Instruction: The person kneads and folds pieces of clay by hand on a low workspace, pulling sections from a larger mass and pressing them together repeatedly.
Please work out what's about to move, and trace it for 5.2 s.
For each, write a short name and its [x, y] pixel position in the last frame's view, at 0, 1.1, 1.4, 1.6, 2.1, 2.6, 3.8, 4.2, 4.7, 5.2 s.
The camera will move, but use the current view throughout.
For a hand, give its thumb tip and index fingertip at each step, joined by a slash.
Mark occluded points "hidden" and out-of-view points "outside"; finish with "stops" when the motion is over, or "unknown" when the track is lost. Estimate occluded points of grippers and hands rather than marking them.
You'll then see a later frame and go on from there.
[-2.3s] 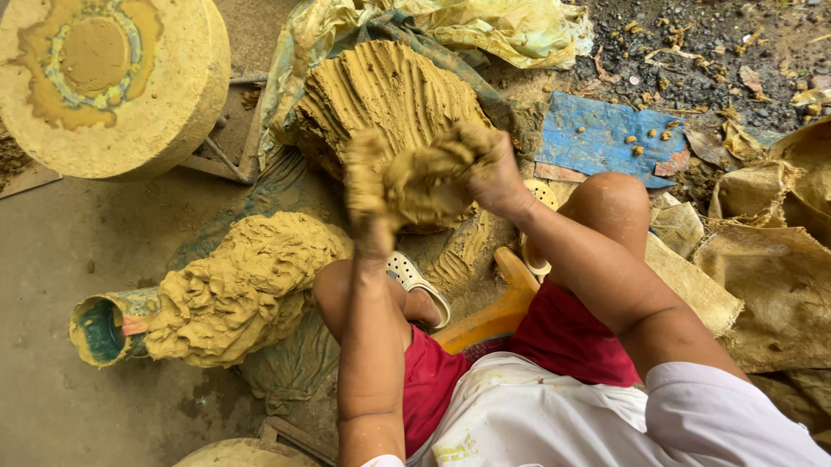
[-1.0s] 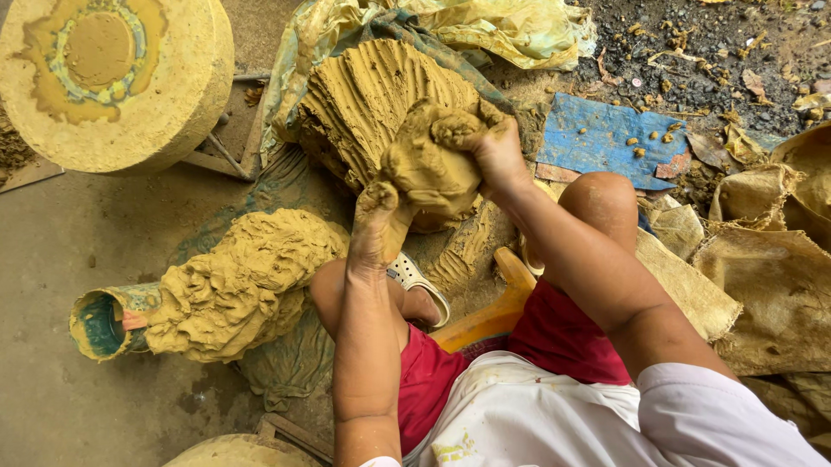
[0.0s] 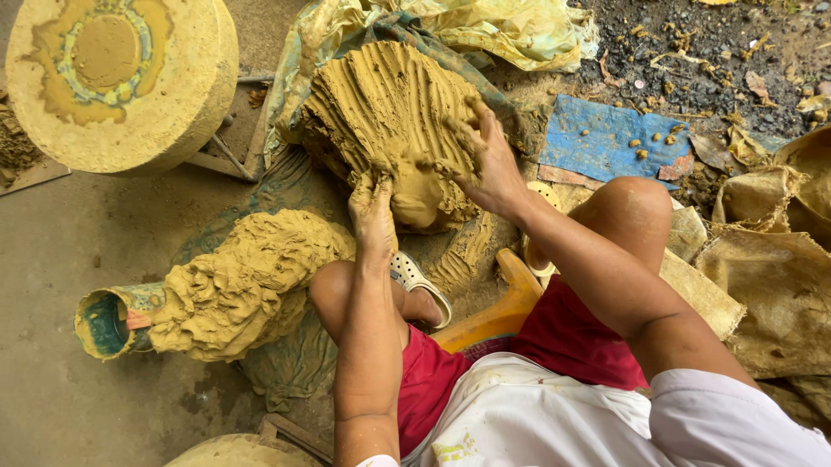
large kneaded ochre clay lump: [418, 188] [424, 198] [424, 208] [419, 206] [409, 193] [434, 173] [415, 181] [439, 190] [412, 190] [418, 179]
left hand: [387, 184]/[383, 167] [412, 196]/[416, 187] [413, 202]/[419, 204] [403, 193]/[411, 200] [366, 184]/[376, 188] [386, 199]/[379, 174] [370, 187]/[377, 170] [394, 206]/[360, 146] [389, 183]/[378, 173] [380, 187]/[371, 165]
right hand: [439, 177]/[440, 123] [444, 205]/[419, 175] [465, 200]/[433, 173] [452, 204]/[433, 188] [548, 103]/[541, 96] [467, 176]/[447, 132] [457, 196]/[447, 142] [467, 176]/[487, 140] [447, 186]/[454, 102] [442, 184]/[442, 145]

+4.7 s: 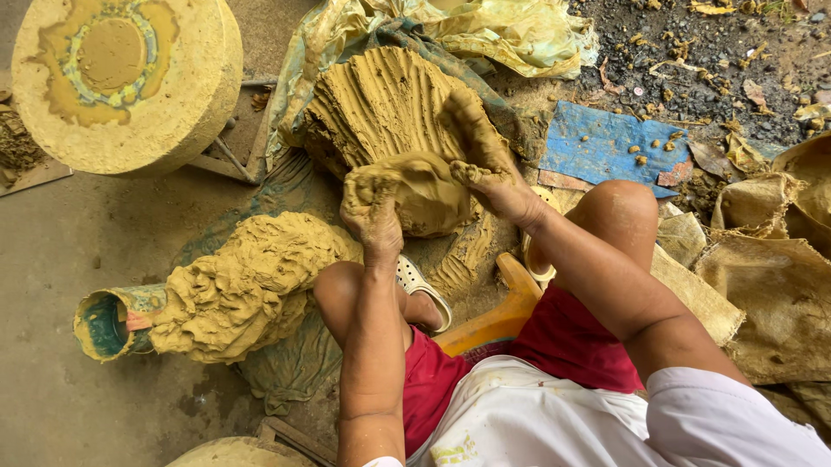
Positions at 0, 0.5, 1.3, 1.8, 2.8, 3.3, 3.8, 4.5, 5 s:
large kneaded ochre clay lump: [413, 193] [419, 182] [407, 192] [421, 185] [401, 188] [420, 169] [432, 195] [434, 162] [419, 175]
left hand: [390, 186]/[379, 176] [381, 190]/[372, 169] [380, 188]/[372, 178] [371, 185]/[376, 172] [365, 195]/[355, 182] [402, 202]/[354, 157] [399, 218]/[389, 172] [456, 206]/[387, 157] [400, 179]/[386, 163]
right hand: [447, 188]/[453, 107] [442, 187]/[442, 149] [438, 210]/[451, 103] [449, 184]/[457, 161] [443, 223]/[440, 128] [462, 171]/[489, 129] [459, 191]/[472, 140] [460, 167]/[464, 136] [464, 191]/[456, 146]

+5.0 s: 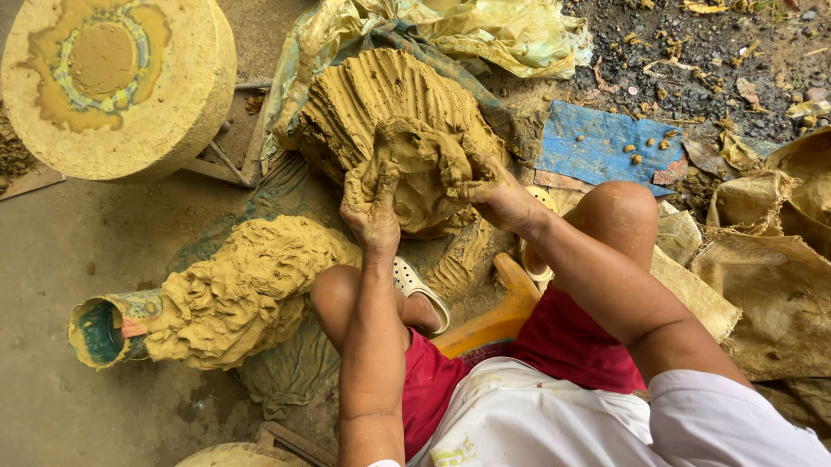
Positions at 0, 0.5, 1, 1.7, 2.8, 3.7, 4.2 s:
large kneaded ochre clay lump: [415, 175] [422, 178] [393, 185] [393, 192] stops
left hand: [396, 179]/[382, 163] [377, 209]/[318, 157] [371, 197]/[351, 186] [381, 195]/[359, 180] [376, 195]/[356, 177] [388, 193]/[371, 172] [385, 191]/[370, 171]
right hand: [460, 191]/[452, 146] [460, 171]/[445, 148] [451, 157]/[454, 134] [432, 219]/[418, 205] [492, 195]/[477, 179] [439, 224]/[421, 200] [435, 223]/[416, 199]

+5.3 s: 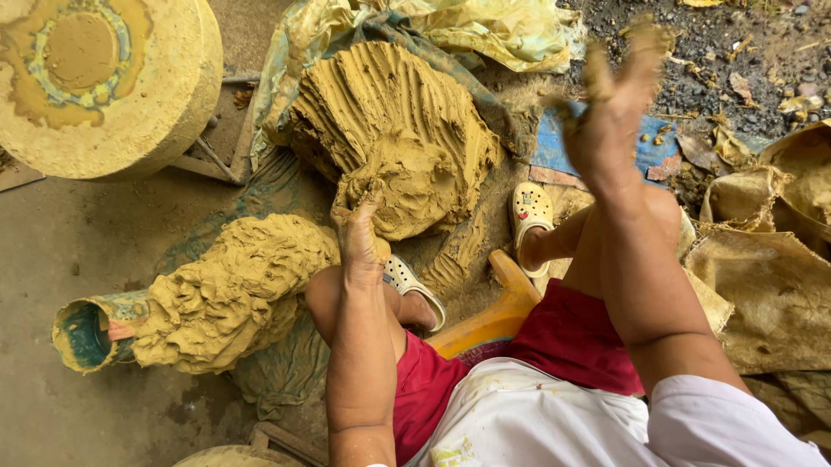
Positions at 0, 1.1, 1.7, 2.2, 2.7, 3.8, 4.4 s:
large kneaded ochre clay lump: [396, 188] [418, 204] [437, 168] [447, 139] [431, 152] hidden [273, 245]
left hand: [380, 189]/[363, 164] [416, 220]/[409, 186] [406, 192]/[384, 160] [394, 186]/[381, 154] [398, 181]/[383, 153] [185, 273]/[148, 279] [237, 292]/[184, 294]
right hand: [534, 92]/[567, 24] [455, 215]/[442, 127] [474, 151]/[493, 123] [480, 136]/[485, 110] [498, 157]/[477, 118] unknown

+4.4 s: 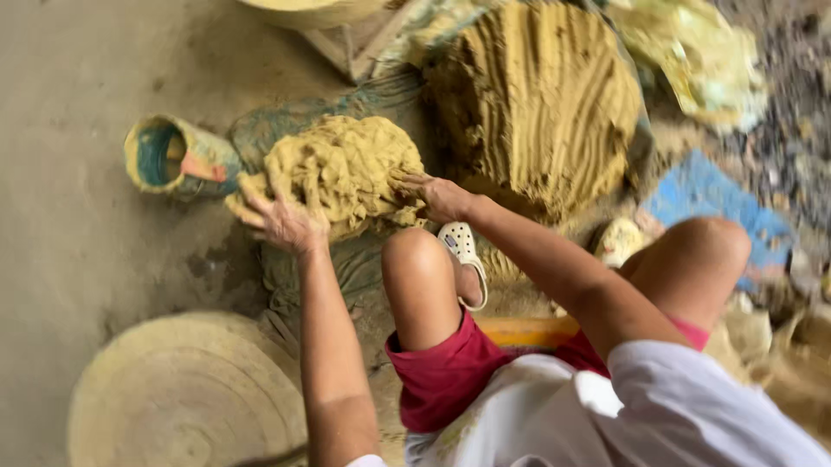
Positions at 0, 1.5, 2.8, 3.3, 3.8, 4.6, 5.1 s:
smaller rough ochre clay lump: hidden hidden hidden [578, 174] [598, 148] [564, 154] [563, 175]
left hand: [317, 193]/[270, 173] [315, 164]/[261, 160] [301, 209]/[266, 198] [285, 195]/[245, 186] [319, 143]/[258, 147] [540, 152]/[505, 133] [549, 162]/[537, 141]
right hand: [423, 214]/[396, 188] [535, 195]/[573, 179] [573, 173]/[601, 164] [571, 167]/[603, 168] [586, 171]/[617, 139] [582, 201]/[624, 126] [622, 182]/[605, 145]

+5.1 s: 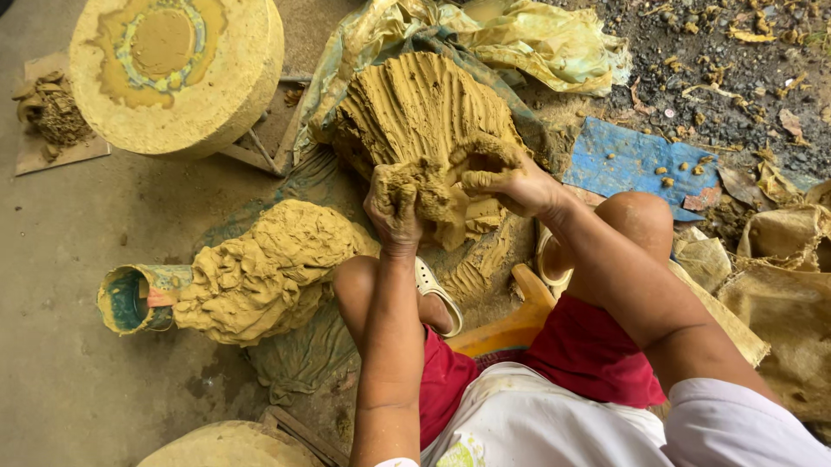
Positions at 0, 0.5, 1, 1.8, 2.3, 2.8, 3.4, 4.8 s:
smaller rough ochre clay lump: [427, 195] [423, 218] [435, 234] [439, 234] [423, 228] [432, 205] [416, 171] [437, 174]
left hand: [410, 188]/[404, 172] [392, 186]/[403, 163] [391, 197]/[409, 176] [408, 210]/[429, 192] [387, 209]/[410, 188] [392, 186]/[402, 164] [386, 184]/[397, 159] [426, 181]/[427, 173]
right hand: [468, 187]/[452, 160] [453, 228]/[430, 193] [450, 231]/[430, 204] [454, 242]/[426, 212] [462, 212]/[440, 204] [457, 192]/[440, 188] [488, 143]/[475, 139] [458, 184]/[458, 164]

